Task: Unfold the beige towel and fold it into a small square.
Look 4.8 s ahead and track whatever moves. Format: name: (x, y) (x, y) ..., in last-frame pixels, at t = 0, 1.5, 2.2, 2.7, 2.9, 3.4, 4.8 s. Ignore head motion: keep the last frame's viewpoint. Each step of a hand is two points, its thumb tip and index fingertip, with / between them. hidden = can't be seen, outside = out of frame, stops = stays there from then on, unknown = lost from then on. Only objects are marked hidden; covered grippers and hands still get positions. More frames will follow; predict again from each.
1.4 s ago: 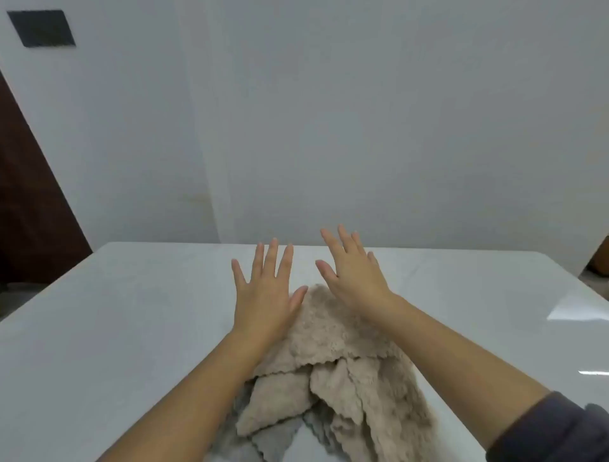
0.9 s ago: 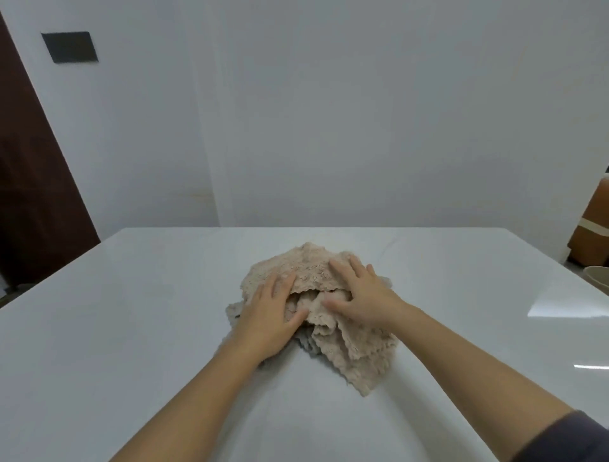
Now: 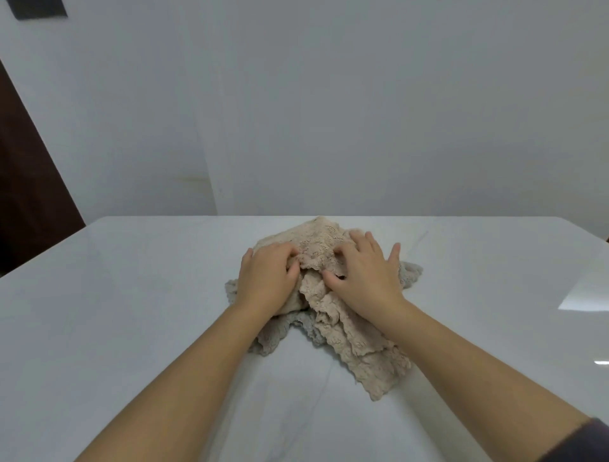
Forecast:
beige textured towel: (306, 248) (317, 423) (318, 376) (310, 395) (314, 407) (310, 444) outside
left hand: (292, 256)/(299, 253) (279, 370)/(264, 417) (341, 391)/(332, 331) (296, 416)/(297, 406) outside/(276, 432) outside (310, 437)/(294, 375)
right hand: (323, 266)/(334, 246) (380, 353)/(375, 381) (367, 288)/(365, 307) (364, 377)/(348, 371) (375, 406)/(368, 398) outside/(420, 460) (372, 443)/(374, 383)

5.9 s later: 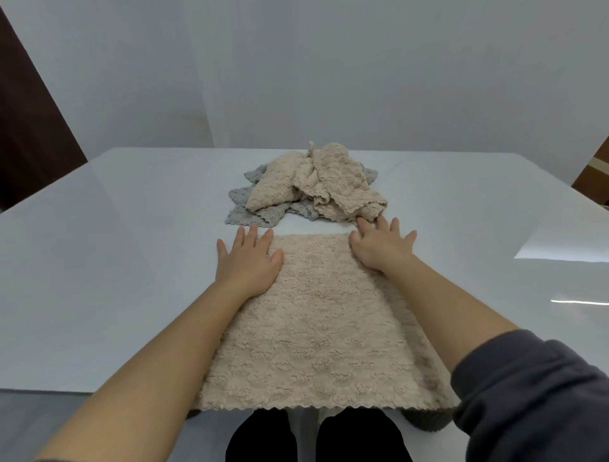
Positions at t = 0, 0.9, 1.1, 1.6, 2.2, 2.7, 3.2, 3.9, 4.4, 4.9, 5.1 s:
beige textured towel: (319, 314) (310, 315) (311, 312) (313, 315) (312, 320) (312, 304) (314, 268) stops
left hand: (278, 246)/(269, 226) (258, 260)/(245, 234) (296, 298)/(292, 257) (264, 338)/(271, 294) (222, 402)/(252, 347) (222, 325)/(225, 334) (249, 239)/(241, 250) (250, 226)/(247, 239) (228, 246)/(234, 211) (293, 256)/(289, 230) (295, 257)/(289, 229)
right hand: (357, 230)/(361, 217) (348, 257)/(356, 231) (314, 295)/(317, 260) (345, 345)/(336, 295) (385, 416)/(359, 350) (403, 333)/(395, 336) (372, 238)/(377, 245) (377, 232)/(371, 228) (382, 232)/(383, 218) (381, 233)/(379, 218) (375, 218)/(377, 196)

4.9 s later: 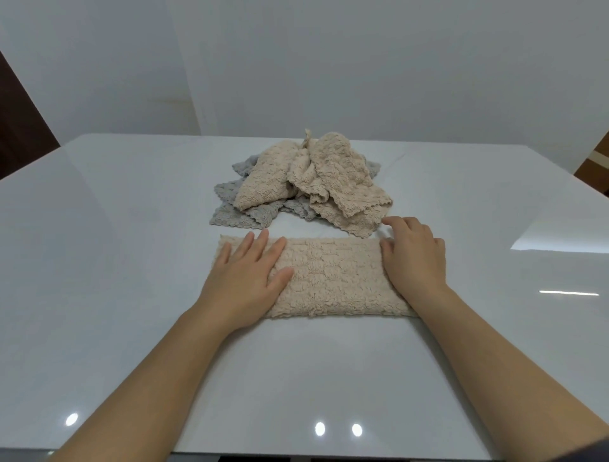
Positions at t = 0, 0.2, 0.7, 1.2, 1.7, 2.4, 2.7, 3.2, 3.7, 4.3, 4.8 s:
beige textured towel: (312, 277) (312, 276) (307, 277) (313, 276) (306, 277) (302, 277) (303, 277) (310, 278) (314, 277) (298, 279) (343, 279)
left hand: (289, 265)/(284, 233) (291, 267)/(284, 233) (283, 264)/(277, 232) (312, 256)/(300, 218) (252, 265)/(241, 235) (252, 265)/(239, 235) (252, 266)/(240, 234) (208, 248)/(203, 252) (246, 255)/(239, 268) (216, 244)/(205, 257) (325, 220)/(341, 229)
right hand: (388, 237)/(385, 219) (383, 221)/(384, 195) (322, 263)/(328, 233) (347, 263)/(359, 233) (347, 263)/(359, 233) (300, 266)/(317, 234) (347, 264)/(365, 234) (291, 266)/(304, 233) (290, 268)/(302, 235) (270, 270)/(288, 238) (357, 226)/(332, 240)

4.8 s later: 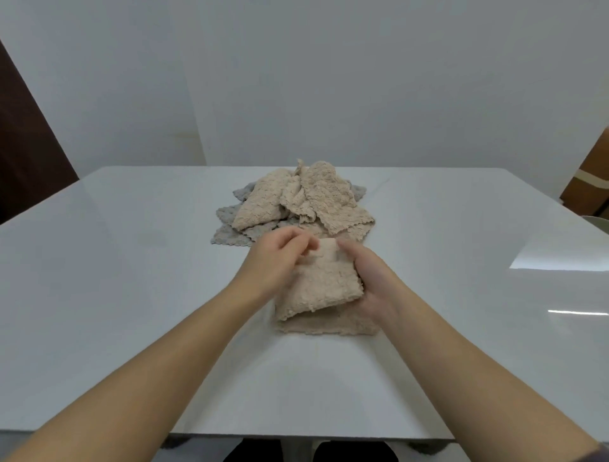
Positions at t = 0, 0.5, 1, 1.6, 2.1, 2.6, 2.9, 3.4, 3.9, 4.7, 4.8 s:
beige textured towel: (324, 286) (336, 290) (325, 294) (315, 306) (315, 308) (318, 307) (315, 308) stops
left hand: (305, 235)/(320, 243) (324, 288)/(323, 255) (305, 256)/(310, 235) (278, 285)/(285, 263) (291, 288)/(276, 287) (294, 277)/(281, 271) (292, 284)/(289, 274) (294, 283)/(282, 284) (286, 285)/(265, 280) (282, 325)/(289, 283) (286, 324)/(290, 281)
right hand: (335, 241)/(314, 253) (358, 276)/(347, 259) (334, 254)/(336, 231) (304, 282)/(292, 261) (310, 277)/(302, 252) (307, 277)/(301, 249) (307, 279)/(304, 247) (309, 279)/(304, 248) (305, 284)/(300, 252) (304, 284)/(296, 251) (305, 283)/(294, 255)

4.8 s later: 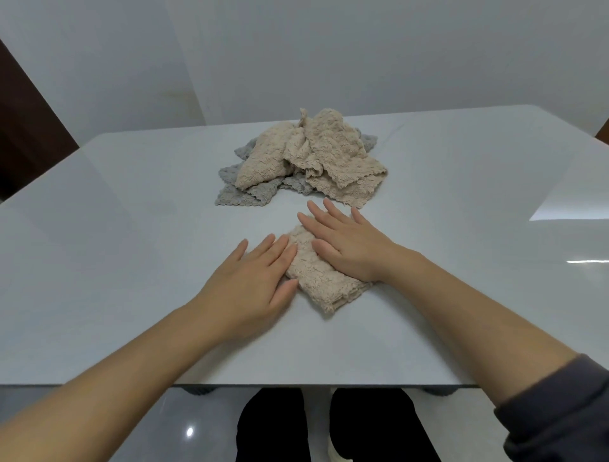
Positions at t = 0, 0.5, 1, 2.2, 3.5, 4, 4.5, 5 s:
beige textured towel: (322, 267) (322, 265) (321, 255) stops
left hand: (294, 280)/(297, 238) (298, 294)/(307, 279) (297, 301)/(310, 305) (286, 290)/(304, 280) (273, 274)/(291, 262) (252, 291)/(258, 285) (318, 228)/(311, 198) (308, 233)/(304, 207)
right hand: (313, 239)/(300, 211) (315, 239)/(300, 214) (319, 232)/(315, 206) (323, 226)/(330, 203) (328, 226)/(334, 200) (326, 229)/(334, 202) (327, 228)/(334, 202) (328, 225)/(329, 190)

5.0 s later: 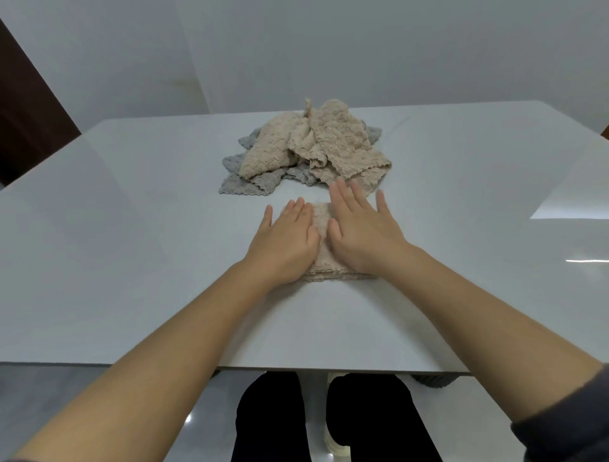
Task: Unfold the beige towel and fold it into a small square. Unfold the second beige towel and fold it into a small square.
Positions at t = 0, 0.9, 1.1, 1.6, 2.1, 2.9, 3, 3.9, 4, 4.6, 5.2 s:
beige textured towel: (324, 241) (317, 241) (318, 241) (318, 241) (319, 240) (249, 216) (208, 213) (61, 172) (61, 173) (55, 167) (62, 166)
left hand: (311, 223)/(307, 197) (312, 236)/(305, 205) (312, 236)/(305, 206) (312, 236)/(301, 207) (310, 220)/(287, 195) (231, 198)/(235, 199) (194, 200)/(200, 204) (55, 162)/(45, 160) (49, 155)/(46, 160) (90, 160)/(85, 148) (289, 164)/(288, 149)
right hand: (331, 215)/(333, 181) (321, 235)/(330, 204) (322, 236)/(331, 206) (323, 237)/(337, 204) (340, 220)/(346, 191) (292, 213)/(289, 213) (257, 211)/(254, 209) (95, 166)/(99, 167) (103, 165)/(107, 166) (132, 177)/(130, 155) (312, 174)/(306, 157)

